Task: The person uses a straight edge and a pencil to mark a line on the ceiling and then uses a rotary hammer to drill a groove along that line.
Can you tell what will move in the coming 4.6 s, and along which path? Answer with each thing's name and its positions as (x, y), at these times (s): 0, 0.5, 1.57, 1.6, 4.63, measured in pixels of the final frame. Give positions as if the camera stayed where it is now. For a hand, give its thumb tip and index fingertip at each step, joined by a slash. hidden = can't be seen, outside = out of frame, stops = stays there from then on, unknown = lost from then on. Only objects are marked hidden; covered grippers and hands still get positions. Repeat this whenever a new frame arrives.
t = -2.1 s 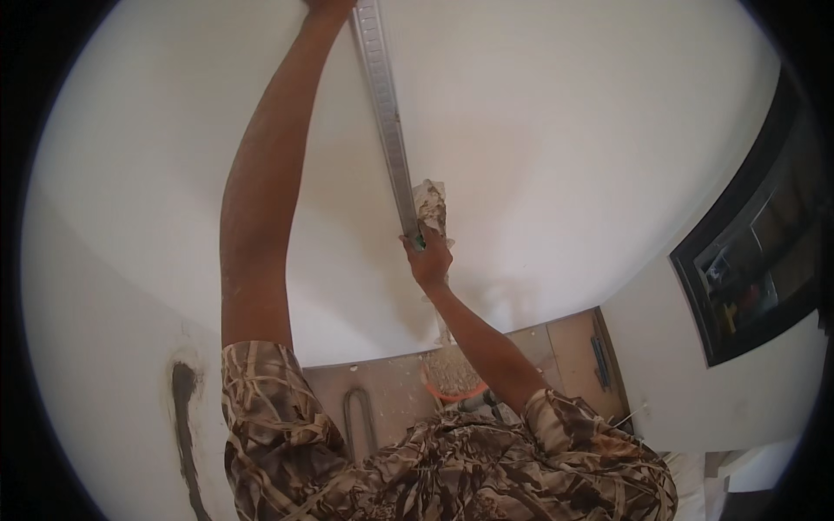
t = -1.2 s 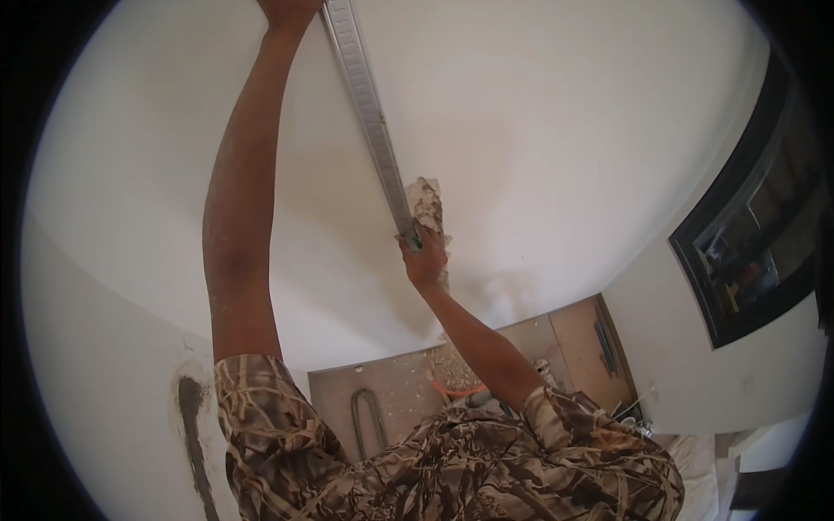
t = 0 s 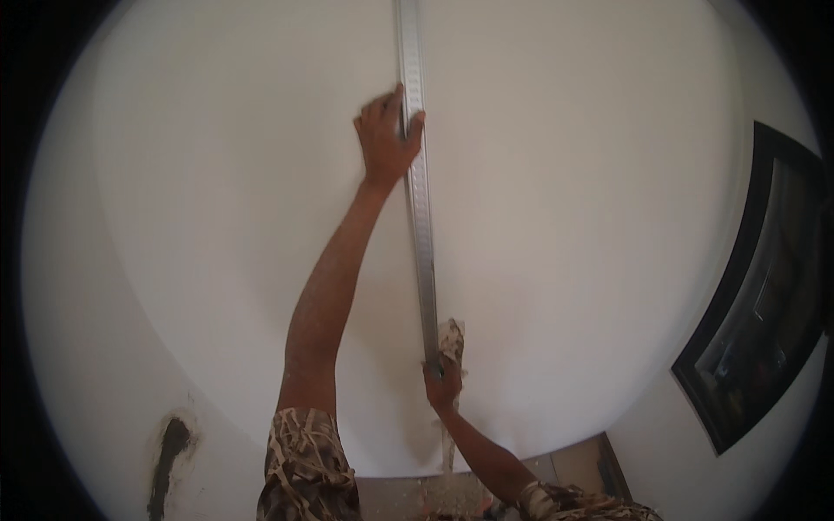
long metal straight edge: (418, 169) (413, 227) (407, 220) (405, 213) (420, 234)
green pencil: (440, 373) (435, 370) (433, 370) (434, 371) (527, 474)
left hand: (421, 117)/(399, 89) (404, 112)/(384, 89) (399, 114)/(377, 92) (400, 116)/(379, 93) (400, 122)/(385, 95)
right hand: (424, 367)/(441, 355) (422, 364)/(438, 351) (420, 361)/(435, 349) (419, 361)/(434, 348) (517, 469)/(518, 472)

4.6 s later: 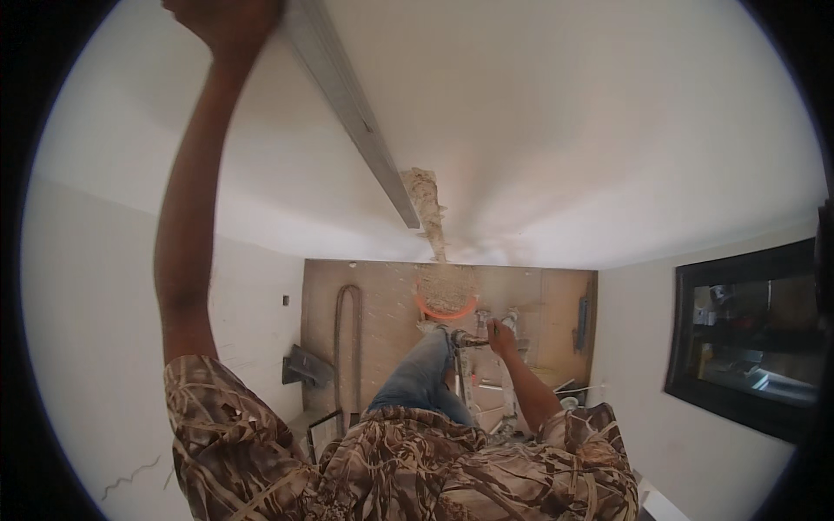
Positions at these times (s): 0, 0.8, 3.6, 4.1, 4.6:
long metal straight edge: (343, 94) (338, 46) (393, 29) (394, 25) hidden
green pencil: (496, 328) (601, 192) hidden hidden hidden
right hand: (487, 321)/(489, 321) (576, 167)/(567, 166) unknown

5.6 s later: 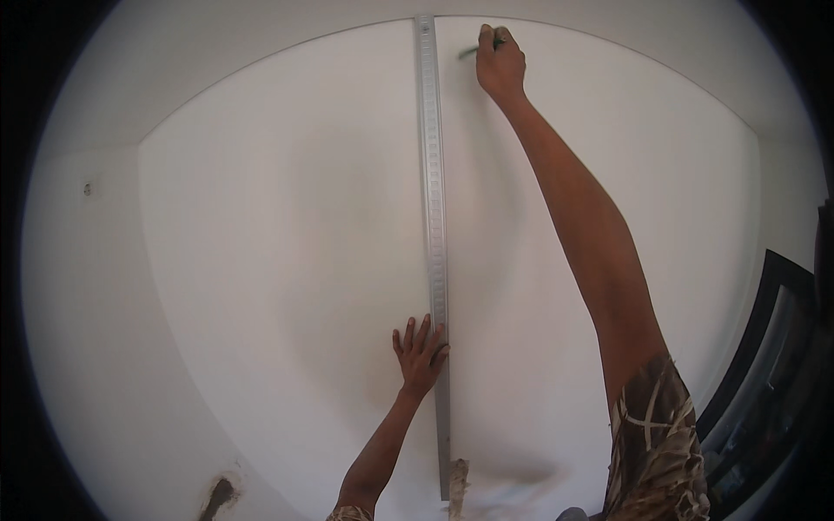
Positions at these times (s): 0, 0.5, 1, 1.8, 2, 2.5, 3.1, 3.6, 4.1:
long metal straight edge: (437, 241) (455, 241) (478, 369) (482, 375) (472, 381) (463, 369) (483, 399) (490, 409) (488, 416)
green pencil: (474, 49) hidden hidden hidden (488, 442) (473, 426) (522, 471) (559, 453) hidden
left hand: (448, 347)/(441, 326) (463, 354)/(458, 335) (480, 331)/(473, 306) (477, 330)/(469, 302) (470, 331)/(463, 304) (464, 323)/(461, 301) (494, 327)/(483, 301) (505, 333)/(496, 310) (506, 342)/(494, 319)
right hand: (478, 29)/(481, 43) (477, 6)/(470, 5) (509, 173)/(500, 168) (483, 486)/(485, 479) (485, 436)/(488, 436) (484, 449)/(484, 440) (521, 471)/(529, 469) (556, 440)/(552, 448) (484, 217)/(520, 184)

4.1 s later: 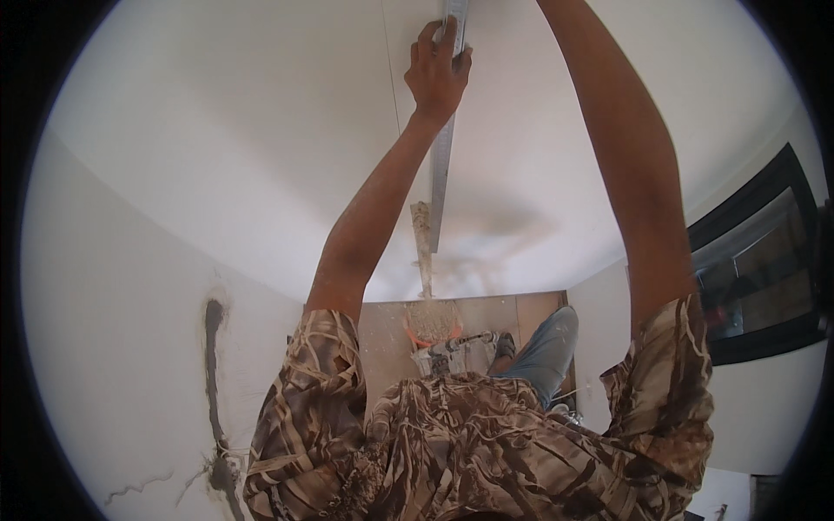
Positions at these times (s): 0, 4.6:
long metal straight edge: (444, 133) outside
left hand: (469, 51)/(454, 22) (467, 200)/(449, 193)

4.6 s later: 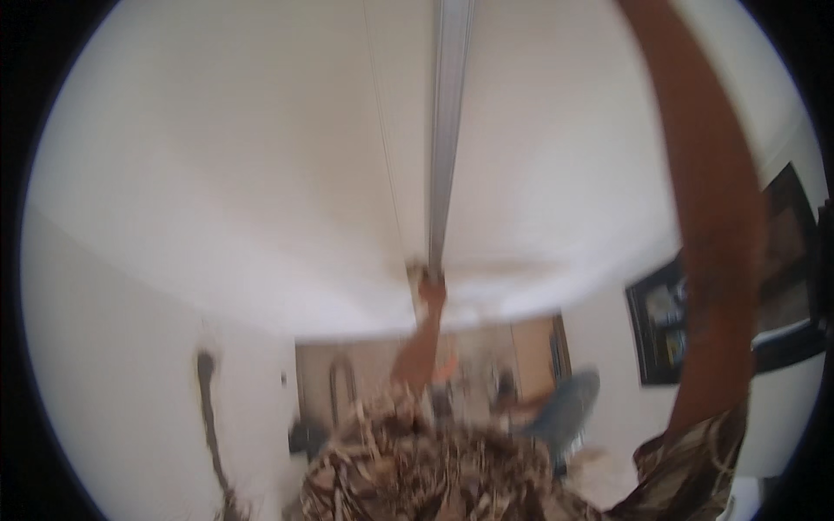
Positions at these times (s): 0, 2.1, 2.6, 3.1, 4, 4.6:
long metal straight edge: (448, 98) (474, 310) (450, 278) (473, 41) (531, 16) (518, 32)
left hand: (447, 274)/(430, 269) (584, 148)/(622, 86) (556, 119)/(569, 64) (542, 131)/(577, 102) (578, 140)/(585, 106) (562, 141)/(572, 104)

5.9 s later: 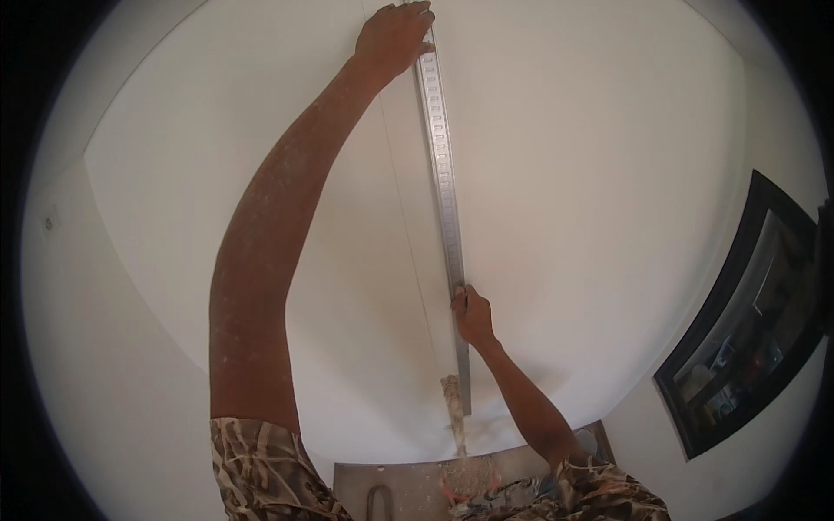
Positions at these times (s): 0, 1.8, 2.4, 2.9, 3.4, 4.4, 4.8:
long metal straight edge: (443, 169) hidden hidden (433, 176) (438, 166) (411, 262) (398, 314)
green pencil: hidden (450, 407) (430, 316) (390, 121) (401, 105) (506, 440) (543, 429)
right hand: (459, 289)/(459, 297) (451, 414)/(444, 410) (425, 295)/(429, 291) (379, 144)/(369, 132) (404, 117)/(392, 107) (507, 446)/(502, 446) (530, 435)/(529, 445)

